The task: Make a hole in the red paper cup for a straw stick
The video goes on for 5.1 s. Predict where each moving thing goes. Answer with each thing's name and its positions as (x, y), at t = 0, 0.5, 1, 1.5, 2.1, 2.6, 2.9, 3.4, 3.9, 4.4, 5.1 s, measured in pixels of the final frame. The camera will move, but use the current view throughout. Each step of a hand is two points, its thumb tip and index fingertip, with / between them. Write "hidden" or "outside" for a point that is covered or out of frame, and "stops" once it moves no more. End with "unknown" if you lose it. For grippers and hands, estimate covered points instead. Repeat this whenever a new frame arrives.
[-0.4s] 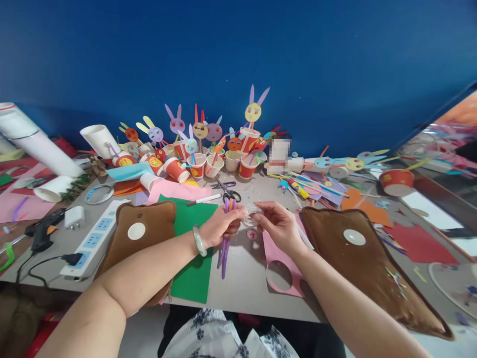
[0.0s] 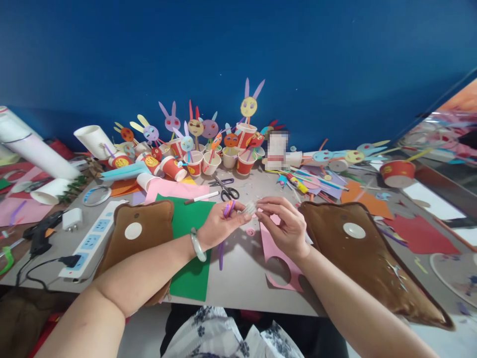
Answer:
clear tape roll: (250, 210) (250, 209) (252, 212) (252, 215) (255, 214) (258, 219) (255, 222) (251, 237) (244, 223) (248, 225) (257, 237)
bunch of purple and orange straws: (224, 230) (225, 230) (225, 232) (225, 232) (226, 235) (225, 238) (225, 240) (225, 236) (226, 237) (221, 231) (226, 238)
right hand: (259, 213)/(256, 208) (265, 219)/(252, 215) (266, 216)/(258, 215) (263, 210)/(262, 214) (266, 205)/(266, 211) (270, 199)/(268, 207) (265, 204)/(265, 212) (255, 213)/(257, 220) (249, 220)/(253, 205) (251, 233)/(242, 215) (252, 217)/(253, 222)

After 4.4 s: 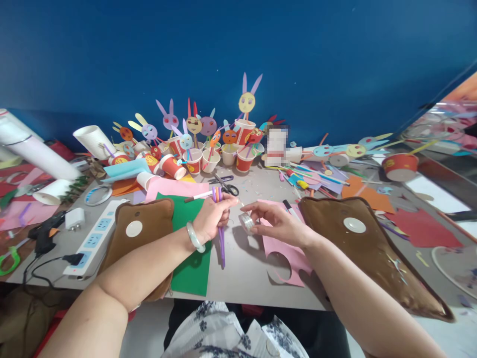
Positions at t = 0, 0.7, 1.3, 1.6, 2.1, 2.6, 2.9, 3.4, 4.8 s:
clear tape roll: (247, 222) (256, 233) (267, 221) (263, 226) (259, 229) (258, 230) (258, 230) (260, 232) (262, 233)
bunch of purple and orange straws: (221, 228) (225, 234) (227, 240) (228, 242) (229, 240) (228, 240) (230, 240) (233, 244) (235, 245)
left hand: (241, 200)/(234, 203) (249, 209)/(244, 212) (249, 206)/(249, 211) (241, 200)/(245, 214) (244, 201)/(245, 209) (244, 203)/(248, 210) (244, 204)/(249, 211) (246, 206)/(250, 215) (248, 208)/(251, 216)
right hand: (250, 229)/(242, 211) (251, 214)/(252, 219) (264, 203)/(265, 206) (256, 211)/(254, 214) (253, 221)/(252, 222) (252, 222)/(250, 225) (252, 223)/(250, 227) (251, 228)/(250, 231) (255, 228)/(256, 233)

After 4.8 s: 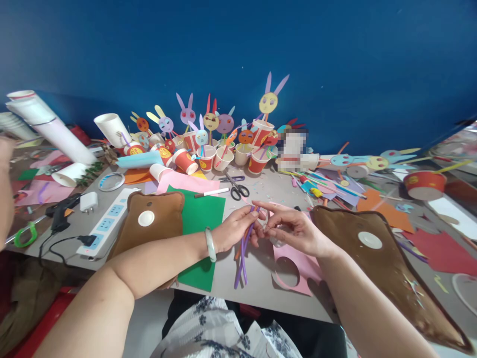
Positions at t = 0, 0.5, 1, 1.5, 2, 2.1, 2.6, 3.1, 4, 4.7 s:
clear tape roll: (275, 237) (275, 236) (275, 236) (281, 226) (281, 237) (281, 237) (284, 238) (286, 240) (280, 234) (274, 230)
bunch of purple and orange straws: (244, 246) (239, 244) (243, 246) (243, 248) (245, 255) (245, 256) (246, 253) (246, 253) (243, 248) (240, 246)
left hand: (263, 210)/(263, 218) (259, 210)/(262, 218) (262, 210)/(263, 220) (264, 212)/(261, 224) (274, 229)/(274, 242) (274, 229)/(274, 242) (274, 227)/(275, 243) (274, 225)/(274, 241) (268, 216)/(267, 232) (266, 215)/(263, 224)
right hand: (268, 231)/(268, 236) (265, 233)/(268, 239) (266, 232)/(267, 237) (270, 212)/(270, 216) (266, 220)/(265, 223) (266, 221)/(265, 223) (268, 219)/(264, 221) (270, 224)/(265, 225) (267, 221)/(261, 219) (265, 219)/(262, 219)

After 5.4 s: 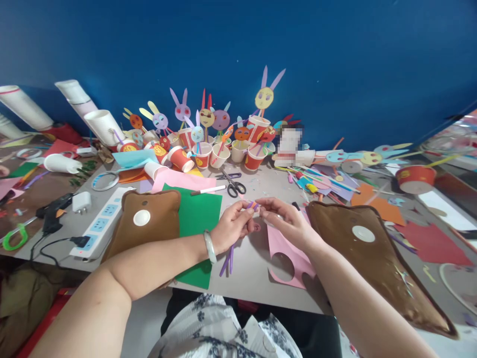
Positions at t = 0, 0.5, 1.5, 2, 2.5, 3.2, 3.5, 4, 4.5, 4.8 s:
clear tape roll: (259, 214) (258, 215) (275, 232) (273, 242) (271, 239) (262, 217) (266, 216) (258, 215) (264, 217) (263, 220)
bunch of purple and orange straws: (235, 241) (234, 239) (235, 248) (235, 251) (237, 250) (234, 241) (232, 236) (228, 235) (229, 240) (231, 245)
left hand: (259, 207)/(256, 211) (256, 205)/(252, 211) (265, 216)/(259, 222) (271, 223)/(262, 227) (268, 222)/(262, 226) (256, 202)/(251, 212) (251, 199)/(246, 205) (246, 198)/(243, 203) (254, 213)/(253, 217) (268, 221)/(260, 230)
right hand: (260, 210)/(256, 205) (257, 212)/(252, 209) (259, 216)/(252, 211) (261, 224)/(257, 218) (263, 225)/(262, 220) (258, 223)/(258, 208) (260, 219)/(262, 209) (255, 224)/(261, 218) (259, 220)/(275, 218) (272, 222)/(273, 216)

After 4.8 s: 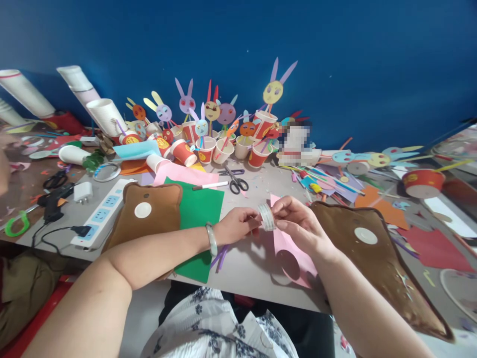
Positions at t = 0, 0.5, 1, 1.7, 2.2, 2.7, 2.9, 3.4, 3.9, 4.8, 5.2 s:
clear tape roll: (266, 217) (265, 211) (264, 207) (259, 202) (260, 203) (265, 211) (265, 208) (260, 202) (265, 202) (266, 217) (265, 217)
bunch of purple and orange straws: (232, 241) (236, 247) (239, 245) (242, 240) (243, 241) (247, 246) (248, 246) (244, 240) (244, 234) stops
left hand: (271, 219)/(262, 227) (282, 226)/(271, 234) (277, 228)/(273, 229) (276, 221)/(271, 225) (276, 222)/(271, 228) (279, 229)/(278, 233) (280, 230)/(278, 236) (276, 219)/(273, 228) (272, 213)/(269, 226) (267, 205)/(259, 216) (265, 206)/(255, 215)
right hand: (276, 219)/(276, 214) (277, 214)/(274, 210) (276, 211)/(275, 208) (275, 222)/(270, 201) (273, 221)/(278, 183) (276, 221)/(277, 184) (274, 221)/(277, 186) (273, 212)/(277, 181) (274, 212)/(267, 188) (261, 208)/(257, 210) (262, 208)/(257, 210)

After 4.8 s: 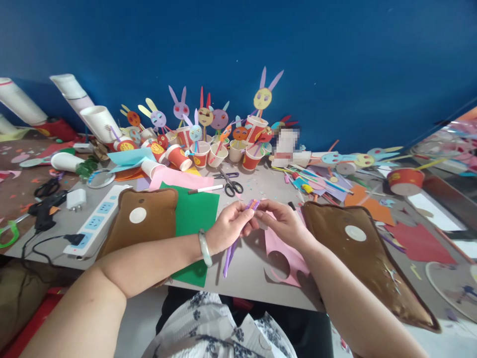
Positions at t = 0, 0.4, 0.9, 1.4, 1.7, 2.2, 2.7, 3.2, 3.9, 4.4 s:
bunch of purple and orange straws: (237, 237) (235, 237) (235, 242) (246, 251) (247, 252) (252, 249) (248, 249) (249, 243) (248, 252) (255, 249)
small dark thread snips: (231, 175) (231, 175) (231, 175) (231, 175) (231, 175) (231, 175) (231, 175) (231, 175) (243, 174) (272, 185)
left hand: (259, 207)/(252, 217) (257, 207)/(249, 216) (257, 213)/(247, 217) (262, 216)/(253, 214) (263, 218)/(253, 216) (251, 213)/(243, 213) (250, 208)/(247, 212) (245, 209)/(242, 211) (250, 214)/(246, 215) (250, 206)/(247, 206)
right hand: (254, 210)/(251, 211) (256, 210)/(251, 211) (252, 208)/(254, 214) (257, 211)/(260, 216) (254, 214)/(256, 219) (253, 213)/(257, 209) (253, 209)/(257, 209) (252, 202)/(250, 195) (245, 180)/(248, 173) (276, 195)/(270, 197)

